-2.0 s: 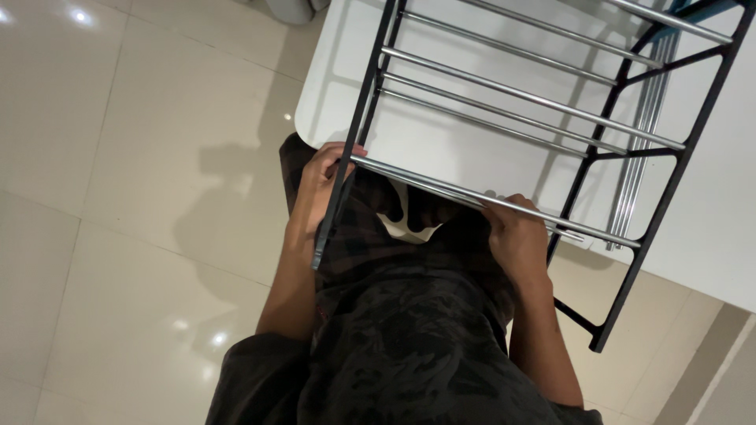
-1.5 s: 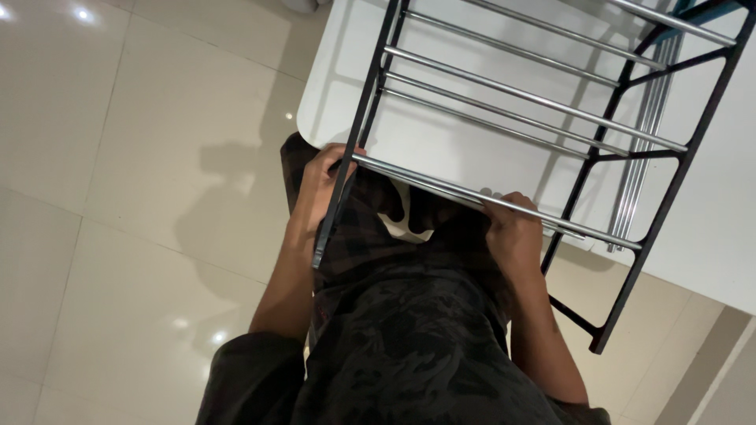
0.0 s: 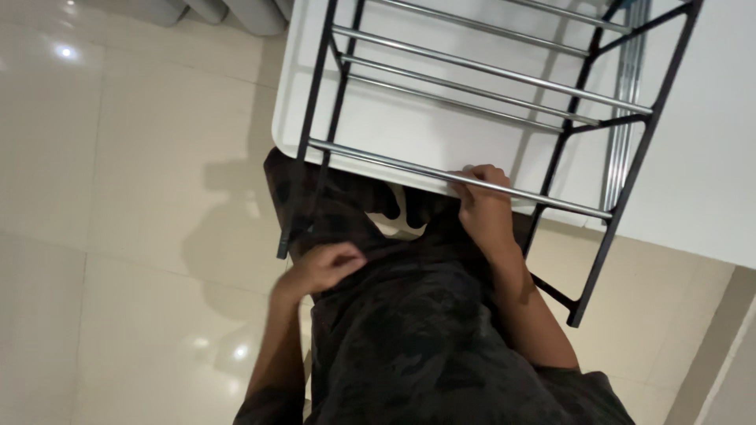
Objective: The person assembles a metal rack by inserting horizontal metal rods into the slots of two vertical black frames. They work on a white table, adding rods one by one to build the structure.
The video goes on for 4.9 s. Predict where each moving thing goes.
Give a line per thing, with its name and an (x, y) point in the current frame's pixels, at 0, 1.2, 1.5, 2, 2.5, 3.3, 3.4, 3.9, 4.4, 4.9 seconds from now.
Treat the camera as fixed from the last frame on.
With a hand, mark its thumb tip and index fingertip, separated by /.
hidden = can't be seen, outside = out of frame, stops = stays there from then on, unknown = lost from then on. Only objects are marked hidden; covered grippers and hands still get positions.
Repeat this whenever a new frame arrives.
black-framed metal rack: (472, 85) (459, 97) (457, 101) (458, 101) (457, 100) (453, 101) (453, 99) stops
silver metal rod: hidden hidden hidden hidden hidden hidden hidden hidden (630, 106) (665, 109)
left hand: (358, 266)/(359, 264) (525, 209)/(534, 203) (527, 209)/(532, 203) (525, 210)/(534, 206) (529, 209)/(530, 206) (523, 214)/(533, 209) (510, 226)/(522, 219) (354, 247)/(360, 246) (266, 217)/(268, 210) (307, 162)/(309, 147)
right hand: (454, 184)/(454, 175) (551, 220)/(565, 205) (545, 214)/(552, 202) (548, 214)/(553, 202) (550, 215)/(551, 203) (548, 212)/(548, 202) (546, 213)/(546, 202) (632, 185)/(638, 175) (620, 173)/(629, 166) (646, 196)/(651, 190)

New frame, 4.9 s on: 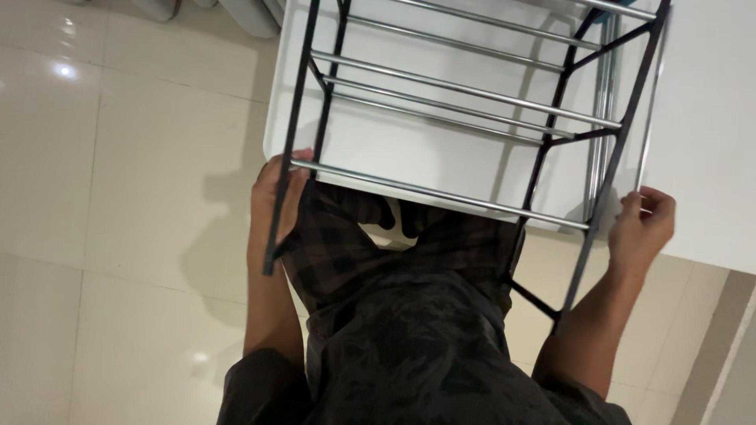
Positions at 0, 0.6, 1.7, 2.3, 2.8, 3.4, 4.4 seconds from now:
black-framed metal rack: (452, 106) (476, 117) stops
silver metal rod: (651, 112) (623, 222) (419, 160) (461, 193) (455, 200) stops
left hand: (306, 171)/(309, 156) (326, 182)/(332, 172) (326, 180)/(332, 171) (322, 173)/(329, 166) stops
right hand: (638, 197)/(643, 191) (660, 273)/(655, 262) (473, 207)/(475, 198) (491, 202)/(487, 191) (479, 206)/(476, 194) (485, 212)/(485, 206) (488, 211)/(486, 204)

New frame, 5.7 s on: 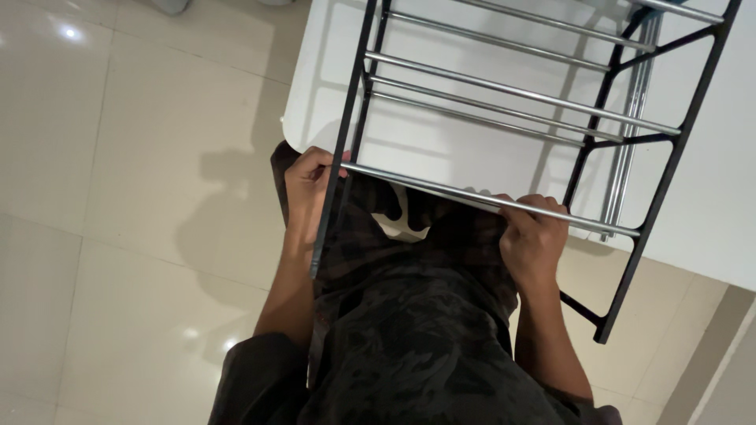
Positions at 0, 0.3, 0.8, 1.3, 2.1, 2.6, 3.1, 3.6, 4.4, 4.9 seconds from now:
black-framed metal rack: (501, 109) (496, 109) (493, 94) (493, 94) (485, 101) (480, 101) (479, 102) (469, 99) (477, 94) (477, 94)
silver metal rod: (472, 202) (468, 201) (466, 182) (477, 188) (474, 193) (469, 195) (471, 196) (461, 193) (465, 177) (465, 177)
left hand: (342, 160)/(345, 165) (323, 174)/(322, 161) (357, 259)/(354, 256) (551, 233)/(567, 219) (565, 232)/(584, 216) (550, 229)/(560, 222) (555, 228)/(580, 213) (555, 231)/(588, 206) (428, 242)/(433, 233) (315, 243)/(308, 236)
right hand: (513, 211)/(497, 202) (499, 208)/(488, 194) (491, 191)/(487, 177) (571, 243)/(586, 243) (585, 231)/(590, 215) (587, 230)/(590, 215) (584, 232)/(588, 216) (553, 232)/(587, 216) (689, 275)/(687, 252) (632, 182)/(639, 171)

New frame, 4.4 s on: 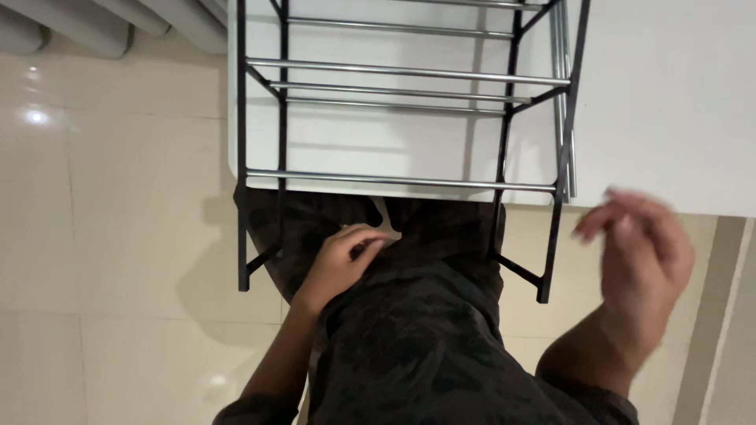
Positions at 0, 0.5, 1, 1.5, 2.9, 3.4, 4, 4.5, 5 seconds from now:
black-framed metal rack: (402, 91) (402, 91) (407, 85) (414, 85) (426, 74) (425, 69) (419, 69) (427, 71) (416, 77)
silver metal rod: hidden hidden (562, 88) (564, 91) (385, 237) (385, 247) (390, 249) (396, 246) (396, 236)
left hand: (382, 244)/(385, 234) (282, 268)/(276, 263) (283, 244)/(269, 221) (289, 243)/(282, 217) (290, 231)/(284, 215) (290, 232)/(282, 215) (290, 235)/(282, 217) (300, 234)/(294, 220) (291, 230)/(282, 216)
right hand: (617, 222)/(609, 200) (574, 140)/(578, 128) (569, 141)/(575, 141) (575, 146)/(583, 142) (431, 272)/(433, 261) (428, 263)/(426, 252) (434, 265)/(432, 254) (439, 259)/(433, 247) (437, 242)/(431, 234)

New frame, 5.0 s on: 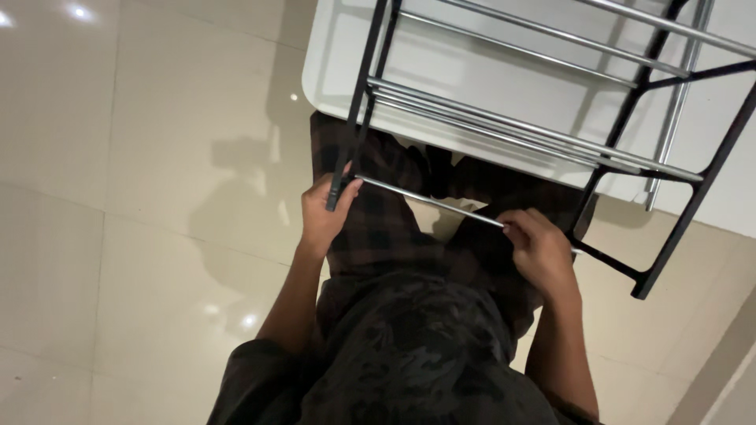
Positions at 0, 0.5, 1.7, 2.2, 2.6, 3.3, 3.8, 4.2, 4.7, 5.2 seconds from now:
black-framed metal rack: (541, 45) (532, 37) (520, 49) (520, 49) (511, 52) (503, 52) (501, 50) stops
left hand: (357, 182)/(350, 165) (345, 175)/(339, 156) (447, 239)/(442, 244) (539, 264)/(545, 245) (534, 254)/(546, 243) (535, 248)/(541, 239) stops
right hand: (507, 229)/(502, 220) (492, 223)/(484, 212) (482, 228)/(482, 218) (562, 277)/(569, 279) (554, 254)/(565, 241) (558, 254)/(563, 240) (555, 253)/(559, 241) stops

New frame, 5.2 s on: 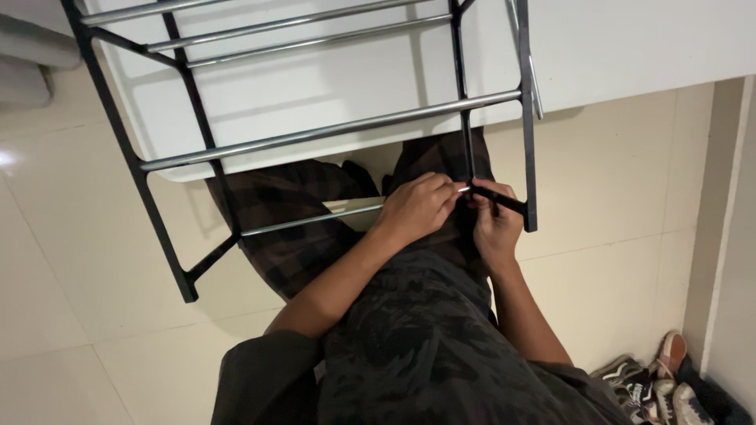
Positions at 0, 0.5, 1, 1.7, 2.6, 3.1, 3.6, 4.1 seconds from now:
black-framed metal rack: (313, 35) (311, 33) (319, 30) (321, 23) (357, 27) (347, 26) stops
silver metal rod: hidden hidden hidden outside (431, 211) (391, 217) (385, 218) (384, 211)
left hand: (458, 197)/(459, 188) (456, 197)/(460, 186) (371, 245)/(377, 236) (250, 232)/(223, 204) (267, 220)/(236, 193) (249, 231)/(240, 218) (250, 230)/(242, 217) (242, 223)/(244, 221)
right hand: (478, 191)/(475, 182) (475, 193)/(472, 181) (548, 65)/(551, 53) (527, 51)/(544, 55) (551, 232)/(535, 214) (458, 226)/(442, 210) (453, 227)/(436, 210) (456, 205)/(428, 199)

